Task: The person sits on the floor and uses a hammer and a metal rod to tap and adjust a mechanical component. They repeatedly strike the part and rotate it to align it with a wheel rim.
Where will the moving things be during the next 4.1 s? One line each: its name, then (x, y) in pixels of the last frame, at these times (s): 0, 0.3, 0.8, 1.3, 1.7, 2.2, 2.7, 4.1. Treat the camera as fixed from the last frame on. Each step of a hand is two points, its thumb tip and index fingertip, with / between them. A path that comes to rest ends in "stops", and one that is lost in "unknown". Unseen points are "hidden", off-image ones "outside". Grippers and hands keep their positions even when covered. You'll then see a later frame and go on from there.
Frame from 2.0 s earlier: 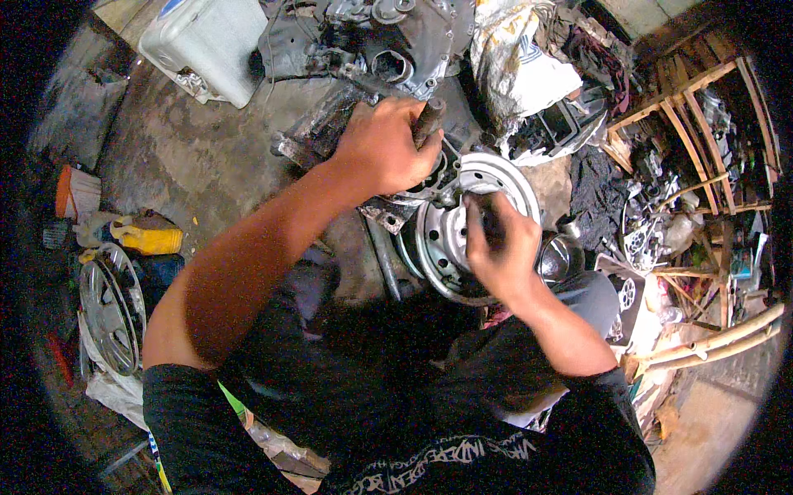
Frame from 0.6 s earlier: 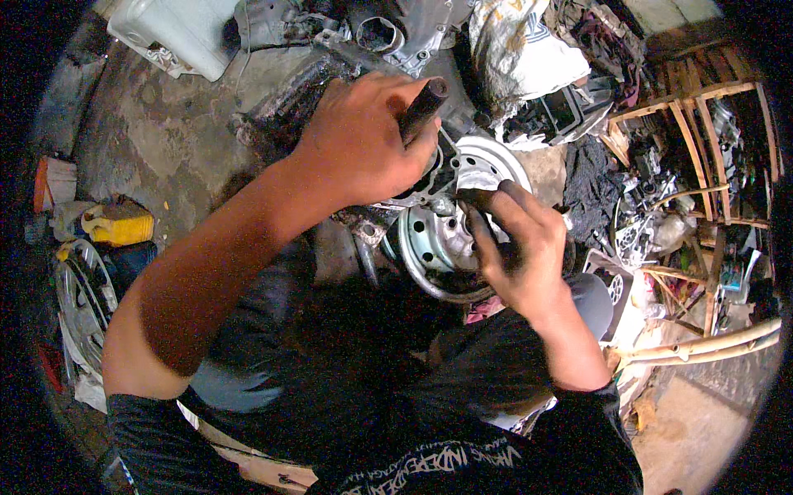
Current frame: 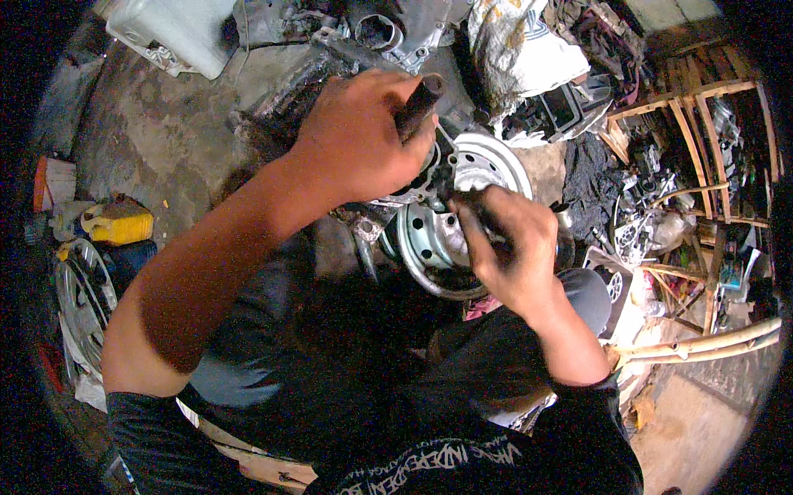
small metal scraper blade: (451, 198) (485, 167) (472, 158) (456, 178) (432, 201) (436, 194) stops
right hand: (461, 212)/(468, 206) (488, 182)/(490, 182) (484, 170)/(486, 162) (463, 189)/(468, 185) (439, 211)/(451, 208) (443, 203)/(454, 203) (445, 202)/(457, 205) (450, 198)/(458, 200)

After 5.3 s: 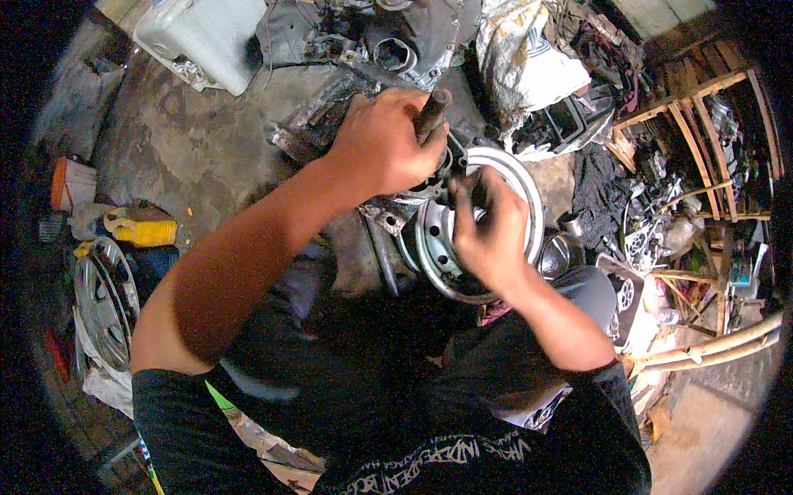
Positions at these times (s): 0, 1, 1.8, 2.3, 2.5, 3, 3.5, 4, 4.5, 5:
small metal scraper blade: (454, 177) (571, 118) (620, 253) (583, 219) (584, 211) (539, 165) (497, 172) (464, 185) (440, 196) (438, 195)
left hand: (438, 128)/(438, 99) (443, 137)/(429, 100) (440, 133)/(426, 73) (416, 133)/(406, 81) (415, 143)/(399, 89) (436, 135)/(434, 104) (446, 133)/(448, 119) (443, 119)/(424, 117) (434, 115)/(423, 111) (434, 115)/(425, 109)
right hand: (457, 192)/(468, 192) (570, 124)/(567, 135) (655, 286)/(679, 205) (608, 224)/(606, 220) (595, 220)/(598, 210) (549, 174)/(551, 167) (509, 179)/(506, 174) (467, 195)/(481, 196) (452, 211)/(453, 202) (445, 222)/(447, 207)

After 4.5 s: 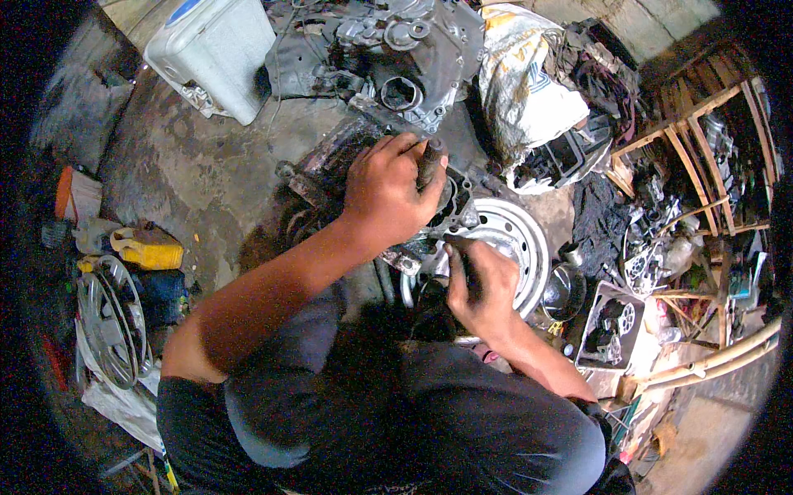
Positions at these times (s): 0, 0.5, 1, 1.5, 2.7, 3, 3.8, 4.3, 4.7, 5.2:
small metal scraper blade: (446, 241) (444, 240) (450, 234) (457, 235) (469, 232) (478, 218) (465, 222) (468, 225) (467, 222) (464, 232)
left hand: (441, 163)/(430, 159) (441, 164)/(432, 157) (440, 162)/(433, 149) (440, 163)/(431, 157) (439, 164)/(430, 155) (439, 163)/(429, 154) (424, 147)/(428, 146) stops
right hand: (458, 255)/(459, 247) (451, 265)/(453, 252) (458, 256)/(455, 245) (463, 245)/(463, 249) (475, 247)/(477, 243) (486, 231)/(484, 224) (464, 237)/(465, 229) (464, 247)/(463, 239) stops

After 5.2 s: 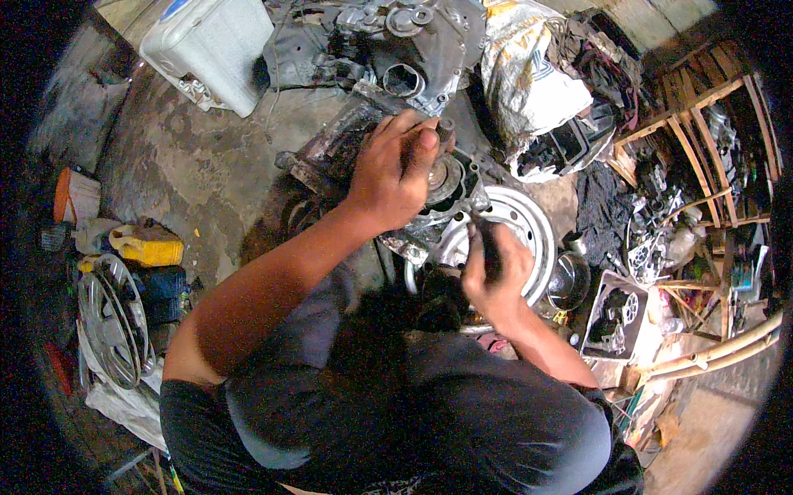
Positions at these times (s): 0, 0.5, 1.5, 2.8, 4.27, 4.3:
small metal scraper blade: (472, 219) (462, 223) (477, 200) stops
right hand: (475, 238)/(472, 223) (467, 244)/(468, 238) (485, 209)/(489, 202) (493, 215)/(493, 207) (475, 225)/(476, 218) (478, 224)/(479, 217)

